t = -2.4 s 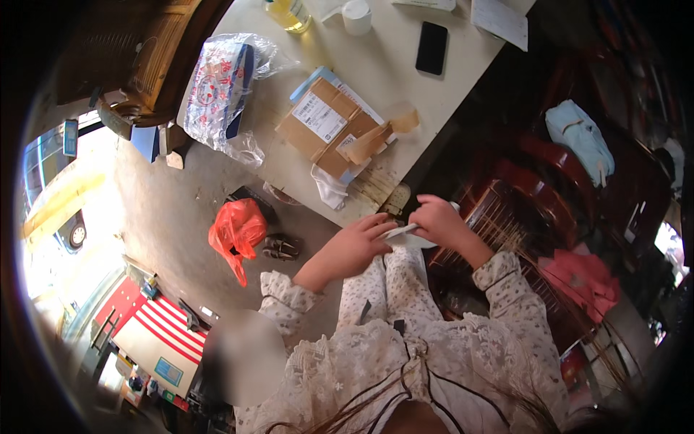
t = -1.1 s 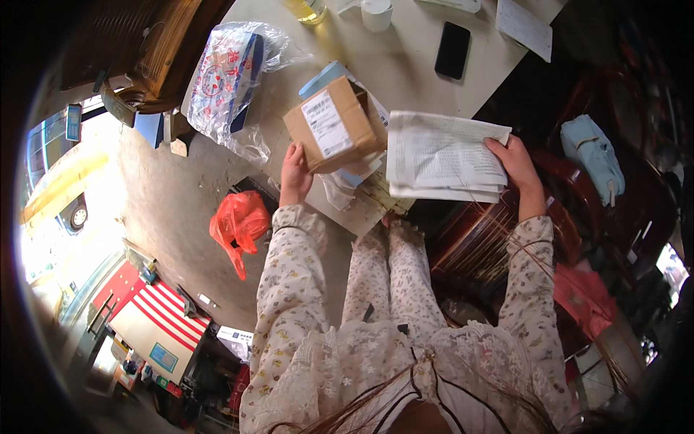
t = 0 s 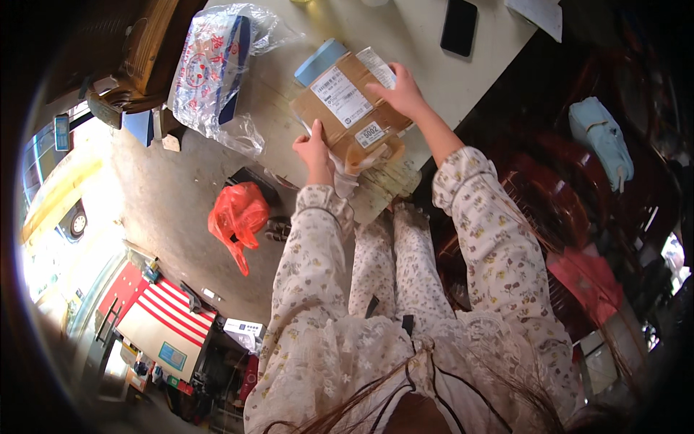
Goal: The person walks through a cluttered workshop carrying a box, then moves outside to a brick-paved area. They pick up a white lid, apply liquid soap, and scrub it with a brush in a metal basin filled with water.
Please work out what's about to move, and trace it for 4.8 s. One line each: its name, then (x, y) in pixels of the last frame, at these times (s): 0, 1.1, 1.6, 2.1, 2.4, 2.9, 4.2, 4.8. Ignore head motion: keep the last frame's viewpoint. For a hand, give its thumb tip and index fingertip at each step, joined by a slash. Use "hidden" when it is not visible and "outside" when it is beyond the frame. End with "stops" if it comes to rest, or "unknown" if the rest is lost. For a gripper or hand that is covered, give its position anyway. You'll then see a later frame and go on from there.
flattened cardboard box bundle: (349, 105) (414, 267) (503, 249) (639, 123) hidden hidden hidden hidden
left hand: (313, 122)/(312, 128) (381, 271)/(382, 260) (463, 251)/(459, 232) (607, 119)/(594, 107) (634, 49)/(618, 40) unknown
right hand: (372, 84)/(389, 69) (429, 287)/(433, 278) (434, 293)/(441, 266) (602, 240)/(600, 219) (644, 163)/(636, 143) unknown

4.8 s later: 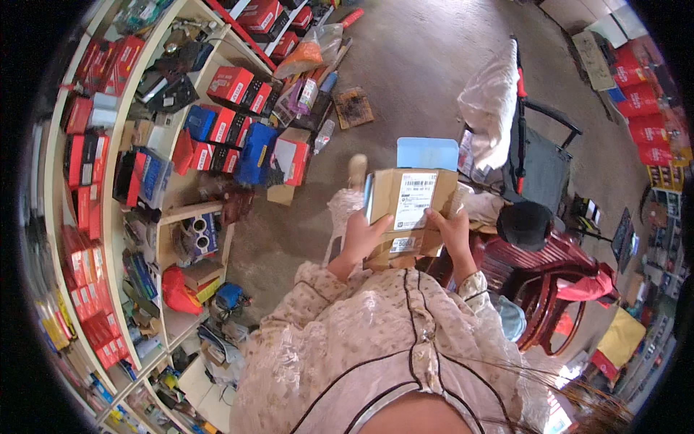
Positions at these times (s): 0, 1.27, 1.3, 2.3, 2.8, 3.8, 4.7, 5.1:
flattened cardboard box bundle: (411, 210) outside outside outside outside (575, 9) (634, 99) (638, 110)
left hand: (390, 216)/(386, 207) outside outside outside outside outside/(567, 6) (632, 89)/(628, 95) (639, 103)/(632, 105)
right hand: (430, 210)/(433, 201) (484, 6)/(479, 7) (482, 5)/(478, 7) outside outside (564, 6)/(566, 14) (593, 115)/(591, 116) (601, 162)/(600, 161)

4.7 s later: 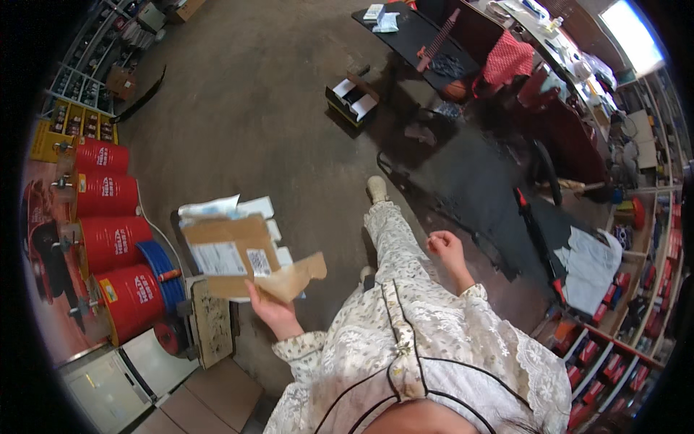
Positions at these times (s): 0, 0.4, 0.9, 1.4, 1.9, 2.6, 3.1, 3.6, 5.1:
flattened cardboard box bundle: (232, 257) (218, 227) (233, 266) (279, 331) (350, 381) (398, 409) outside outside outside
left hand: (244, 285)/(252, 269) (225, 247)/(237, 241) (242, 289)/(259, 273) (299, 346)/(297, 336) (360, 379)/(356, 373) (398, 406)/(397, 401) outside outside outside
right hand: (431, 237)/(429, 236) (389, 154)/(388, 157) (363, 171)/(363, 174) (320, 182)/(323, 187) (268, 285)/(271, 284) (301, 415)/(303, 413) outside outside outside

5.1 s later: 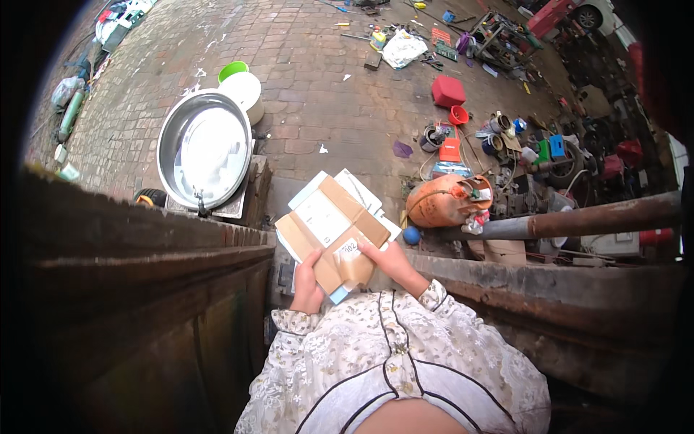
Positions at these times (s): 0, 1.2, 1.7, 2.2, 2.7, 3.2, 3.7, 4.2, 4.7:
flattened cardboard box bundle: (332, 231) (409, 28) (466, 39) (497, 39) (529, 54) (551, 74) (567, 72) (579, 83) (590, 89)
left hand: (319, 249)/(324, 242) (406, 25)/(405, 31) (462, 29)/(462, 35) (494, 32)/(493, 37) (525, 47)/(525, 51) (546, 66)/(545, 69) (565, 68)/(564, 71) (578, 78)/(576, 81) (590, 85)/(588, 87)
right hand: (362, 244)/(361, 234) (423, 37)/(421, 39) (462, 47)/(466, 50) (500, 46)/(495, 44) (530, 57)/(528, 60) (550, 75)/(549, 79) (569, 76)/(568, 78) (580, 84)/(577, 84) (590, 91)/(588, 92)

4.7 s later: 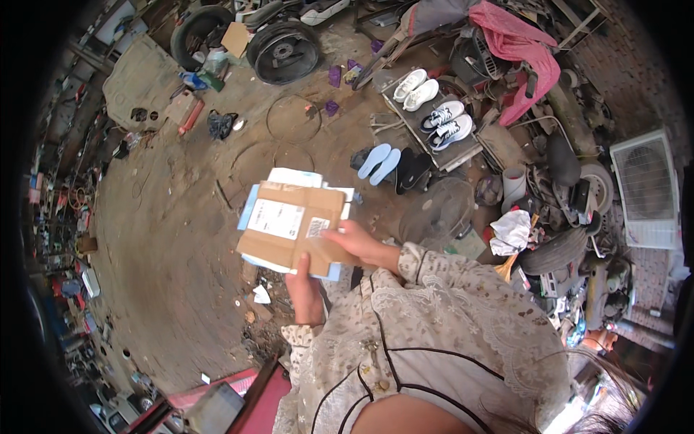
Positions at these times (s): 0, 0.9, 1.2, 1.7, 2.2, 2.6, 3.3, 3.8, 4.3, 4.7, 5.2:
flattened cardboard box bundle: (291, 227) outside outside hidden hidden hidden hidden hidden hidden hidden hidden
left hand: (304, 256)/(302, 246) (255, 68)/(260, 68) (256, 57)/(260, 56) (277, 22)/(280, 22) (279, 23)/(283, 24) (311, 31)/(317, 35) (349, 283)/(361, 295) (386, 368)/(392, 382) (446, 411)/(447, 418) (491, 425)/(492, 426) (518, 422)/(510, 422)
right hand: (325, 234)/(322, 232) outside outside outside (330, 64)/(330, 68) (312, 84)/(315, 87) (365, 269)/(371, 258) (407, 360)/(420, 348) (447, 408)/(460, 399) (491, 427)/(500, 417) outside/(526, 430)

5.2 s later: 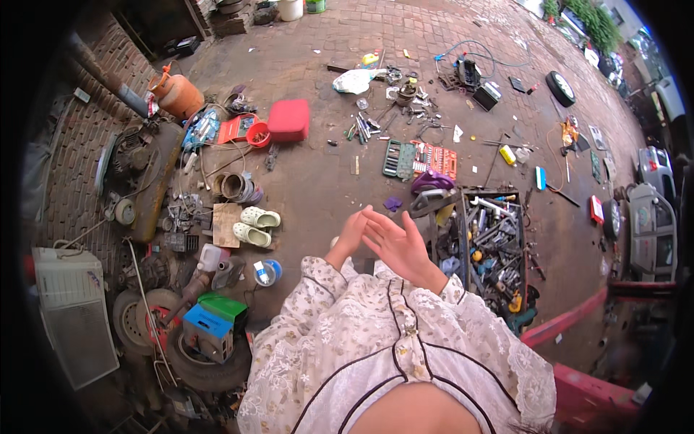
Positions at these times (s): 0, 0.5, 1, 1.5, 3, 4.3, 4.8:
white and blue printed plastic bag: (356, 80) (356, 80) (356, 80) (356, 80) (341, 65) (273, 28) (255, 21)
small clear plastic cup: (362, 104) (362, 104) hidden hidden (361, 102) (348, 50) (309, 15)
left hand: (364, 208)/(377, 219) (363, 104)/(377, 110) (318, 64)/(323, 66) (336, 61)/(335, 61) (322, 52)/(322, 49) (270, 23)/(269, 24) (256, 13)/(255, 15)
right hand: (404, 213)/(366, 214) (356, 99)/(352, 95) (358, 104)/(357, 108) (363, 104)/(362, 108) (357, 118)/(367, 114) (344, 61)/(357, 59) (309, 25)/(318, 19)

